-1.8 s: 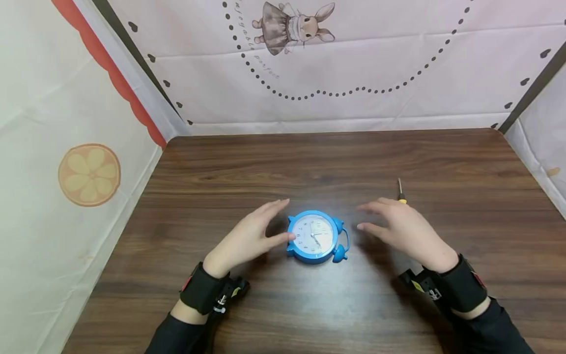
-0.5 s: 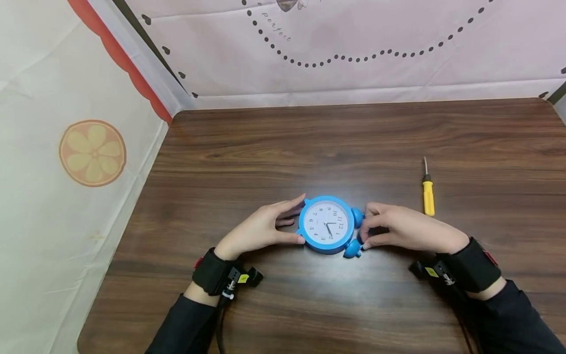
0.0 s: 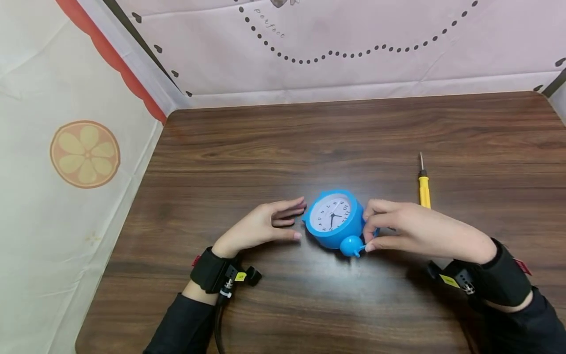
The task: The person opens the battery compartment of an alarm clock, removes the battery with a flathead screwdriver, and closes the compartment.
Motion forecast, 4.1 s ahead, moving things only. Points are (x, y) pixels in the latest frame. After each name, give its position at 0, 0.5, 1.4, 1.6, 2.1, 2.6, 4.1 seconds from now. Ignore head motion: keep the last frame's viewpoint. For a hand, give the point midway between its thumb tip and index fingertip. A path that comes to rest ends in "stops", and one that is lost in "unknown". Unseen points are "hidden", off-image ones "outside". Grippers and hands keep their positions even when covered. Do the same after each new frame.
blue alarm clock: (334, 218) (347, 221) (357, 218) (359, 217) (371, 232) (354, 227) (348, 221)
blue battery cover: hidden hidden hidden hidden (375, 248) (354, 240) (349, 232)
left hand: (291, 216) (289, 214) (303, 217) (316, 220) (318, 206) (315, 196) (315, 196)
right hand: (357, 246) (351, 240) (367, 215) (376, 219) (371, 192) (359, 186) (349, 209)

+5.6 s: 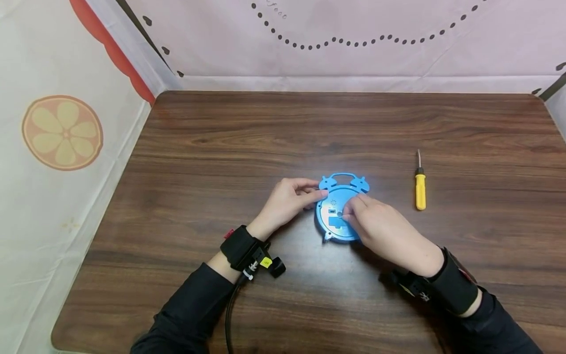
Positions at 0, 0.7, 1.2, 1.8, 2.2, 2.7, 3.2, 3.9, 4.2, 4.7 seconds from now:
blue battery cover: (339, 222) (339, 222) (338, 223) (339, 227) (343, 229) (345, 228) (347, 227) (347, 226) (348, 223) (353, 219)
left hand: (312, 189) (312, 190) (311, 190) (311, 190) (306, 191) (321, 230) (323, 227) (323, 226) (320, 224) (322, 229)
right hand: (335, 216) (334, 219) (335, 220) (333, 227) (345, 224) (349, 233) (350, 231) (351, 230) (354, 225) (360, 221)

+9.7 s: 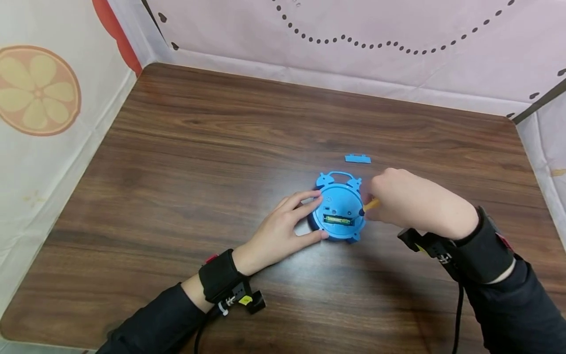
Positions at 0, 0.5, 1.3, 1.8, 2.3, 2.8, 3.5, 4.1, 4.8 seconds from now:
yellow-handled screwdriver: (366, 208) (377, 209) (395, 217) (396, 224) (394, 232) (392, 232) (406, 221) (432, 193) (418, 171)
right hand: (355, 214) (363, 216) (379, 225) (381, 231) (377, 237) (375, 238) (386, 226) (412, 197) (400, 171)

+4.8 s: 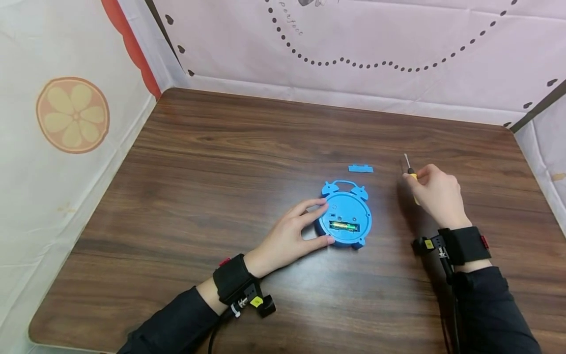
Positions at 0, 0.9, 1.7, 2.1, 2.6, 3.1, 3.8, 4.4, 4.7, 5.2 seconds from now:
right hand: (399, 178) (396, 182) (393, 183) (394, 182) (402, 179) (402, 179) (343, 217) (339, 227) (342, 231) (343, 232)

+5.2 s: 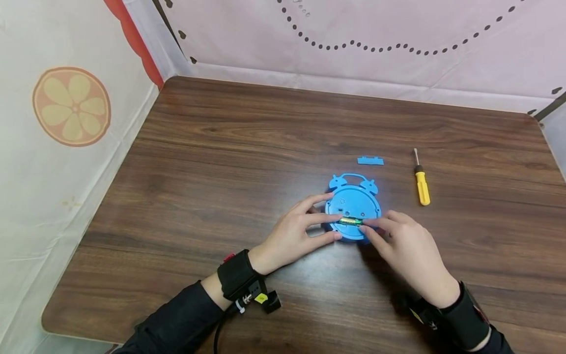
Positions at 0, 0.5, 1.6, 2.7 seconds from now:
green battery: (351, 221) (352, 221) (349, 219) (339, 203)
left hand: (327, 226) (327, 226) (327, 225) (318, 206)
right hand: (350, 228) (349, 229) (349, 224) (346, 200)

